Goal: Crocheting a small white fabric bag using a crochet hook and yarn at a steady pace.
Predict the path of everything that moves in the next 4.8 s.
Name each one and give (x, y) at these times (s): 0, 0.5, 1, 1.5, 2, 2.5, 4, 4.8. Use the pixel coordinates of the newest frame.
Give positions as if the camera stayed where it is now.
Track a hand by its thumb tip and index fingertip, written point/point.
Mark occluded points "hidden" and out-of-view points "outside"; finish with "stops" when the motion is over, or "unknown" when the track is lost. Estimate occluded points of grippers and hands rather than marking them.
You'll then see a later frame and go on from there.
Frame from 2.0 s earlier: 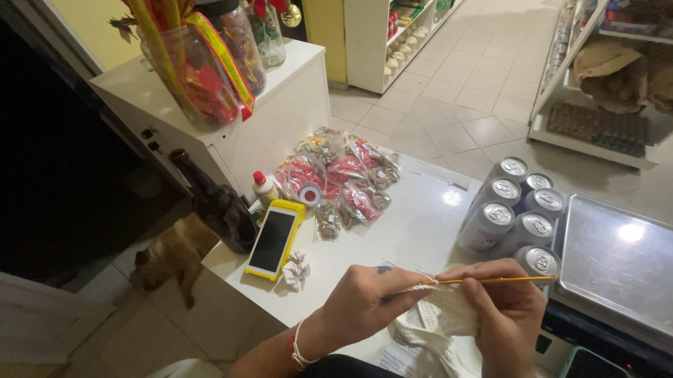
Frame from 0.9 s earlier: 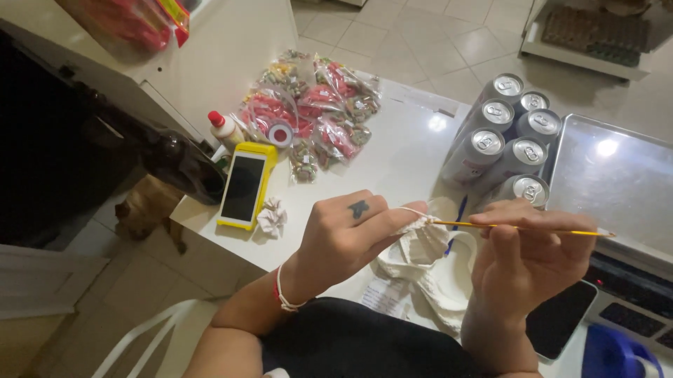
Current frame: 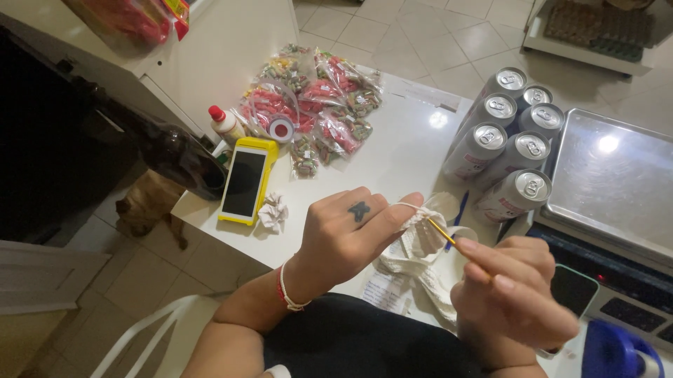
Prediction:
gold crochet hook: (482, 270) (452, 233) (509, 220) (482, 239) (468, 233) (504, 225) (512, 233) (515, 272)
left hand: (421, 204)/(411, 206) (422, 229)/(428, 215) (415, 234)/(427, 221) (424, 219)/(419, 209) (429, 243)/(439, 218) (420, 254)/(425, 247) (415, 219)/(425, 212) (415, 207)/(431, 206)
right hand: (476, 264)/(514, 290) (447, 246)/(466, 259) (505, 217)/(527, 216) (484, 235)/(518, 244) (474, 241)/(493, 238) (505, 227)/(520, 222) (506, 225)/(530, 229) (502, 257)/(538, 276)

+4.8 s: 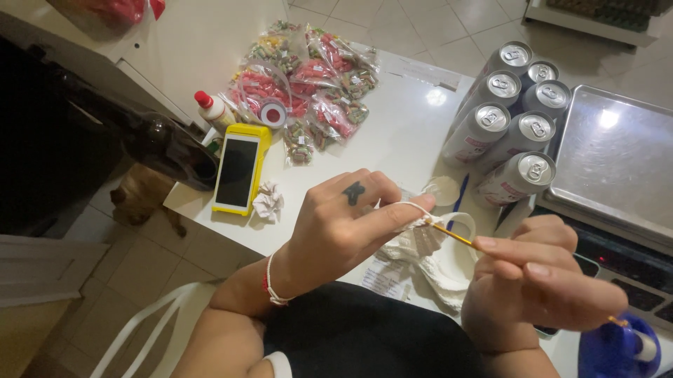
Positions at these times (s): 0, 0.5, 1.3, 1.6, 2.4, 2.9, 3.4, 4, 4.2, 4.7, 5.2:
gold crochet hook: (520, 270) (448, 233) (490, 211) (468, 252) (513, 218) (478, 202) (532, 230) (533, 253) (529, 257) (466, 265) (515, 217)
white crocheted bag piece: (431, 250) (432, 250) (437, 255) (431, 249) (432, 265) (437, 251) (437, 242) (437, 242) (436, 242) (434, 237) (446, 243)
left hand: (413, 201)/(430, 200) (426, 221)/(435, 203) (427, 226)/(434, 211) (427, 207)/(418, 201) (419, 257)/(427, 252) (421, 244)/(421, 232) (428, 203)/(424, 199) (414, 197)/(427, 192) (413, 196)/(427, 192) (426, 201)/(418, 194) (432, 231)/(441, 199)
right hand: (507, 255)/(546, 274) (441, 256)/(450, 273) (503, 207)/(509, 210) (471, 263)/(497, 282) (521, 219)/(531, 212) (491, 191)/(496, 197) (529, 222)/(551, 226) (525, 251)/(560, 252) (519, 253)/(555, 257) (461, 270)/(465, 285) (523, 217)/(537, 215)

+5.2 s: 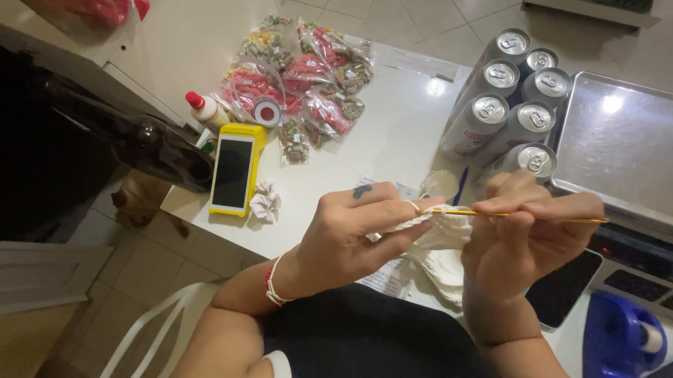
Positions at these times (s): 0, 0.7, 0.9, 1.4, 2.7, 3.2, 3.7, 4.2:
gold crochet hook: (510, 215) (489, 228) (457, 248) (507, 222) (464, 200) (462, 213) (459, 191) (499, 164)
white crocheted bag piece: (440, 244) (433, 246) (426, 245) (439, 257) (433, 248) (433, 242) (430, 240) (439, 227)
left hand: (425, 231)/(433, 199) (424, 207)/(423, 195) (423, 205)/(413, 206) (426, 249)/(430, 229) (412, 250)/(406, 237) (421, 247)/(419, 234) (366, 256)/(366, 246) (349, 192)/(346, 177)
right hand: (518, 216)/(532, 212) (494, 219)/(516, 230) (462, 265)/(468, 272) (517, 224)/(533, 217) (476, 186)/(487, 203) (479, 212)/(464, 210) (462, 179)/(463, 191) (502, 146)/(504, 167)

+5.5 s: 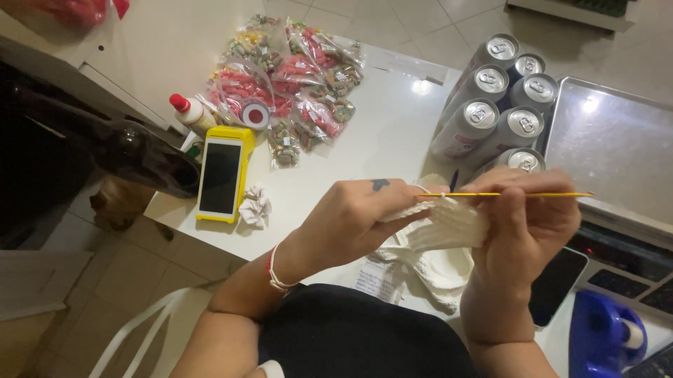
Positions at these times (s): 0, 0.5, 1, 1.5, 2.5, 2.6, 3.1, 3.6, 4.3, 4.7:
gold crochet hook: (503, 194) (547, 236) (512, 276) (494, 231) (462, 249) (472, 252) (522, 228) (493, 214) (536, 239) (513, 283)
white crocheted bag piece: (440, 231) (436, 246) (437, 249) (440, 254) (433, 251) (437, 259) (438, 270) (433, 274) (434, 255) (434, 254)
left hand: (421, 215)/(442, 189) (420, 202)/(441, 188) (425, 201)/(438, 188) (426, 240)/(445, 208) (435, 227)/(444, 204) (439, 238)/(447, 206) (432, 268)/(433, 260) (425, 271)/(430, 264) (432, 220)/(443, 209) (416, 213)/(436, 198)
right hand: (511, 191)/(505, 193) (541, 229)/(570, 233) (507, 267)/(542, 282) (511, 241)/(527, 232) (461, 264)/(486, 284) (468, 264)/(491, 272) (536, 229)/(541, 220) (506, 200)/(507, 203) (540, 231)/(562, 233) (511, 289)/(549, 297)

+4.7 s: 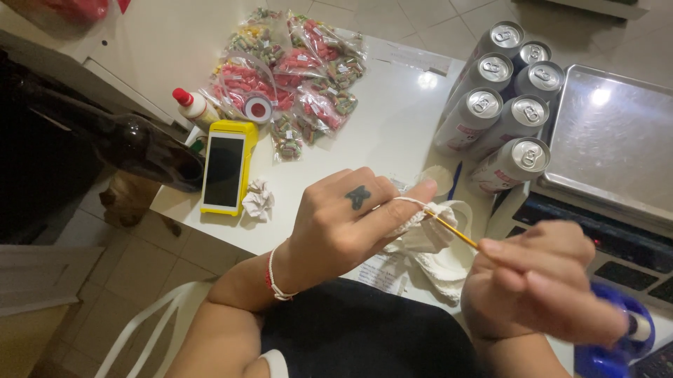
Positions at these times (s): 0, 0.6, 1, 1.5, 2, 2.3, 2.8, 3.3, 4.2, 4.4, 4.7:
gold crochet hook: (510, 269) (488, 226) (528, 212) (503, 268) (504, 226) (525, 219) (496, 207) (537, 231) (449, 244) (485, 233) (530, 221)
white crocheted bag piece: (431, 242) (436, 243) (437, 247) (441, 243) (445, 255) (439, 264) (429, 267) (431, 248) (428, 238) (439, 249) (437, 252)
left hand: (413, 200)/(433, 185) (432, 225)/(445, 192) (427, 230)/(443, 205) (429, 211)/(431, 186) (436, 245)/(434, 235) (429, 255)/(428, 249) (422, 259)/(420, 256) (422, 226)/(438, 206) (435, 207)/(423, 208) (429, 233)/(443, 197) (424, 239)/(439, 218)
right hand: (508, 275)/(546, 283) (500, 233)/(514, 224) (543, 206)/(551, 208) (491, 271)/(529, 290) (520, 229)/(536, 221) (538, 217)/(547, 210) (507, 193)/(511, 196) (536, 222)/(556, 227) (449, 265)/(467, 281) (499, 252)/(528, 245) (540, 218)/(554, 216)

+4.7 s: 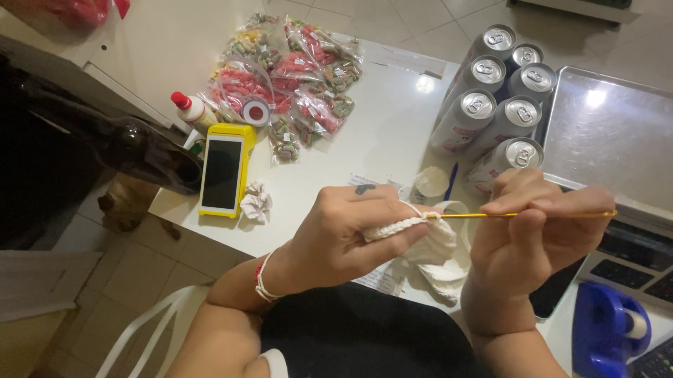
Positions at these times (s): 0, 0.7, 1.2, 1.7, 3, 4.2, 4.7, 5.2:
gold crochet hook: (523, 215) (450, 237) (502, 211) (477, 199) (497, 267) (490, 247) (477, 220) (499, 209)
white crocheted bag piece: (433, 247) (424, 236) (425, 251) (413, 259) (423, 237) (423, 239) (429, 245) (419, 258)
left hand: (420, 234)/(435, 213) (421, 205)/(433, 193) (416, 246)/(424, 239) (407, 257)/(409, 257) (415, 209)/(419, 186) (418, 219)/(420, 184) (416, 235)/(433, 201) (408, 254)/(413, 258)
right hand: (532, 212)/(546, 210) (448, 252)/(467, 266) (514, 210)/(522, 205) (490, 185)/(492, 185) (496, 278)/(526, 283) (497, 257)/(532, 261) (495, 228)/(507, 218) (513, 202)/(522, 200)

